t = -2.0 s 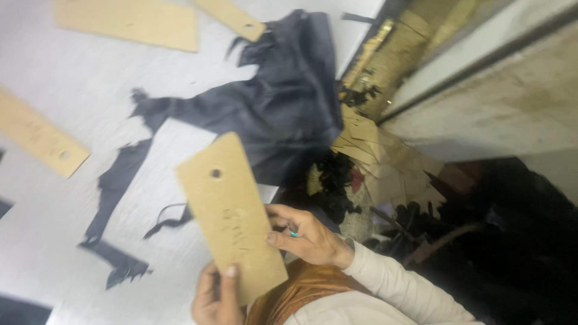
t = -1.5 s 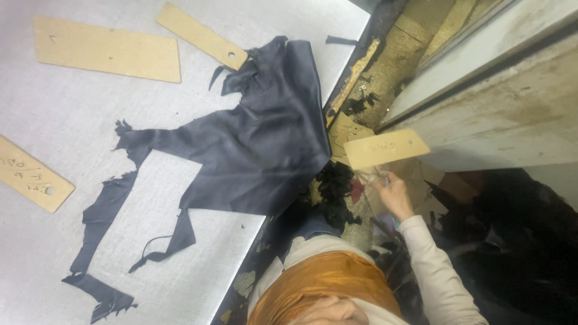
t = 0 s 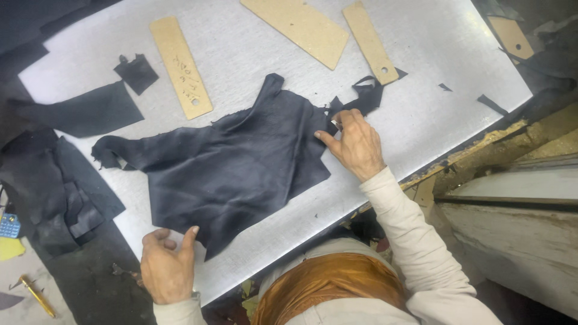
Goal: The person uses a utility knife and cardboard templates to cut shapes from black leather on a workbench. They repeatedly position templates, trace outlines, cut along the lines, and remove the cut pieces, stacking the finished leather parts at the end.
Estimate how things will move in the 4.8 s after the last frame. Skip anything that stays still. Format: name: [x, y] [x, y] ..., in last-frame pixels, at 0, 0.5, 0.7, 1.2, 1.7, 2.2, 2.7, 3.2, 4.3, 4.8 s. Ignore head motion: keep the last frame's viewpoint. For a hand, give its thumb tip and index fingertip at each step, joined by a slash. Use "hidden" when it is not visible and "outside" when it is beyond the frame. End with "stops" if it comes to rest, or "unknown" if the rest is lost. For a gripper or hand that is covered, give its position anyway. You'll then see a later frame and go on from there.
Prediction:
large ragged black leather sheet: [239, 172] [264, 223] [258, 179] [282, 131] [291, 168] [322, 165] [316, 147] [282, 155] [295, 158] [295, 158]
wide cardboard template with triangular hole: [296, 25] [296, 25] [296, 25] [296, 25] [296, 25] [296, 25] [296, 25] [296, 25] [242, 179] [246, 181]
utility knife with teal handle: [336, 124] [416, 162] [400, 104] [419, 103] [401, 155] [417, 156] [435, 158] [343, 74] hidden [301, 225]
left hand: [195, 230]/[165, 235] [201, 275]/[189, 282] [147, 211]/[134, 215] [219, 188]/[190, 167] [244, 219]/[222, 201] [291, 180]/[245, 146] [393, 161]/[363, 110] [337, 174]/[303, 133] [268, 246]/[250, 231] [267, 247]/[257, 234]
right hand: [321, 133]/[339, 121] [381, 150]/[387, 157] [381, 86]/[386, 94] [398, 102]/[413, 84] [389, 153]/[390, 146] [415, 157]/[418, 149] [425, 149]/[435, 132] [333, 74]/[341, 51] [281, 220]/[283, 202] [287, 226]/[285, 201]

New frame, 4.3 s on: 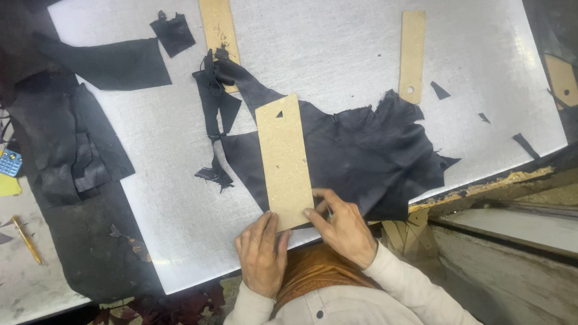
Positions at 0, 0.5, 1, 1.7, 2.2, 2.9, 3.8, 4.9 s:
wide cardboard template with triangular hole: [284, 162] [293, 166] [304, 159] [296, 152] [321, 143] [394, 158] [418, 119] [370, 117]
narrow plain cardboard template: [412, 57] [412, 57] [412, 57] [412, 57] [412, 57] [412, 57] [412, 57] [448, 38]
utility knife with teal handle: hidden [330, 223] [338, 229] [336, 224] [339, 223] hidden hidden [461, 76]
left hand: [289, 234]/[275, 216] [288, 236]/[281, 220] [285, 234]/[282, 223] [287, 233]/[285, 223] [289, 232]/[285, 221] [309, 212]/[317, 179] [323, 159]/[331, 139] [365, 212]/[360, 154]
right hand: [310, 213]/[314, 194] [315, 220]/[318, 195] [324, 226]/[320, 205] [322, 222]/[319, 201] [323, 219]/[319, 197] [387, 197]/[392, 179] [407, 162]/[410, 149] [454, 88]/[469, 80]

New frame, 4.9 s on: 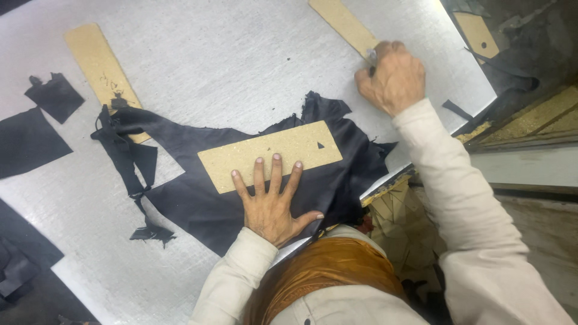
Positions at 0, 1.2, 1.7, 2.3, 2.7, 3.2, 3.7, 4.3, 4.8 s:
wide cardboard template with triangular hole: [270, 156] [265, 157] [288, 148] [302, 147] [300, 150] [299, 150] [289, 144] [282, 148] [279, 152]
narrow plain cardboard template: [345, 25] [377, 27] stops
utility knife with teal handle: [371, 58] [353, 127] [330, 180] [284, 189] [255, 194] [376, 157] [372, 151] [343, 121] [358, 167]
left hand: [322, 219]/[299, 164] [325, 217]/[300, 168] [280, 164]/[307, 148] [332, 130]/[306, 128] [326, 140]/[326, 130] [273, 158]/[317, 140] [282, 156]/[315, 133] [291, 161]/[321, 136] [294, 161]/[319, 135]
right hand: [369, 71]/[380, 59] [304, 136]/[294, 125] [327, 189]/[328, 175] [235, 193]/[238, 195] [267, 214]/[262, 192] [324, 177]/[319, 167] [376, 160]/[375, 145] [351, 142]/[349, 121] [363, 185]/[363, 166]

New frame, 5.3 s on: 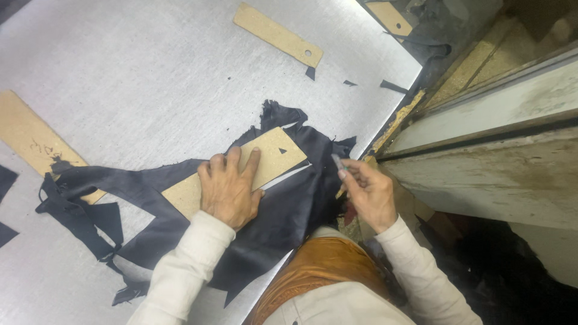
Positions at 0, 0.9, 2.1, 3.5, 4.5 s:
large ragged black leather sheet: [266, 212] [246, 232] [169, 278] [231, 209] [224, 218]
wide cardboard template with triangular hole: [234, 174] [127, 193] [147, 176] stops
utility knife with teal handle: [340, 165] [281, 152] [270, 206] [234, 246] [198, 270]
glossy black leather rectangle: hidden [237, 188] [223, 261] [226, 314] [231, 278]
left hand: [260, 193]/[257, 150] [221, 214]/[169, 188] outside [199, 324]/[188, 315] [221, 313]/[199, 284]
right hand: [340, 175]/[338, 162] [276, 163]/[280, 150] [254, 224]/[242, 224] [243, 249]/[232, 241] [219, 275]/[201, 271]

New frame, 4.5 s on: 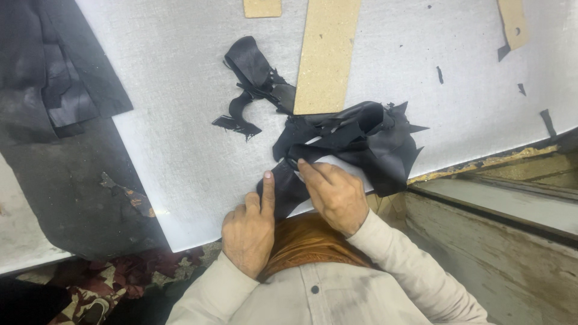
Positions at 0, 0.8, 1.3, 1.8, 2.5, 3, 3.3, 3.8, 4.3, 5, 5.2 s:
large ragged black leather sheet: [352, 140] [352, 140] [349, 138] [348, 101] [368, 115] [404, 106] stops
utility knife with teal handle: [294, 163] [286, 167] [345, 173] [365, 108] [355, 156] [286, 215] [314, 170] [344, 121] [331, 112] [325, 149] [314, 137]
glossy black leather rectangle: [282, 190] [282, 190] [249, 211] [269, 183] [221, 210] [249, 201] [243, 186] [242, 165] [242, 165] [225, 131] hidden
matte black leather rectangle: outside outside outside outside outside outside outside outside outside [222, 143] [224, 142]
left hand: [260, 211]/[266, 173] [265, 211]/[272, 175] [227, 219]/[224, 180] [238, 221]/[221, 209] [193, 223]/[180, 234] [248, 244]/[250, 232] [181, 194]/[180, 184] [103, 1]/outside [204, 51]/[209, 29] [190, 171]/[191, 149] [188, 153]/[169, 115]
right hand: [306, 184]/[300, 167] [303, 189]/[292, 165] [335, 167]/[346, 146] [345, 118]/[358, 103] [322, 174]/[315, 166] [289, 234]/[272, 193] [285, 174]/[291, 156] [339, 119]/[354, 105] [309, 96]/[308, 79] [300, 148]/[300, 135] [293, 146]/[317, 127]

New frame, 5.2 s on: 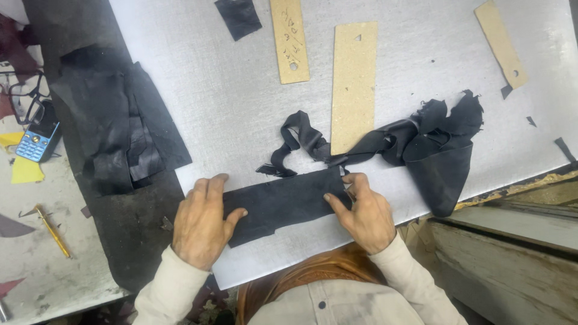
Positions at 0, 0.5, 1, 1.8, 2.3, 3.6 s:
utility knife with teal handle: [349, 188] [370, 119] outside [339, 204] [333, 203] [348, 207]
matte black leather rectangle: [282, 206] [299, 243] outside hidden hidden hidden
stack of black leather strips: [108, 125] [108, 125] [108, 125] [108, 125] [83, 129] [103, 118]
left hand: [242, 212]/[226, 181] [251, 230]/[245, 222] outside [97, 203]/[58, 196] [116, 159]/[63, 169] [122, 138]/[68, 146]
right hand: [331, 198]/[350, 179] [312, 228]/[307, 210] outside [317, 203]/[315, 200] [315, 206]/[312, 198] [329, 207]/[326, 204]

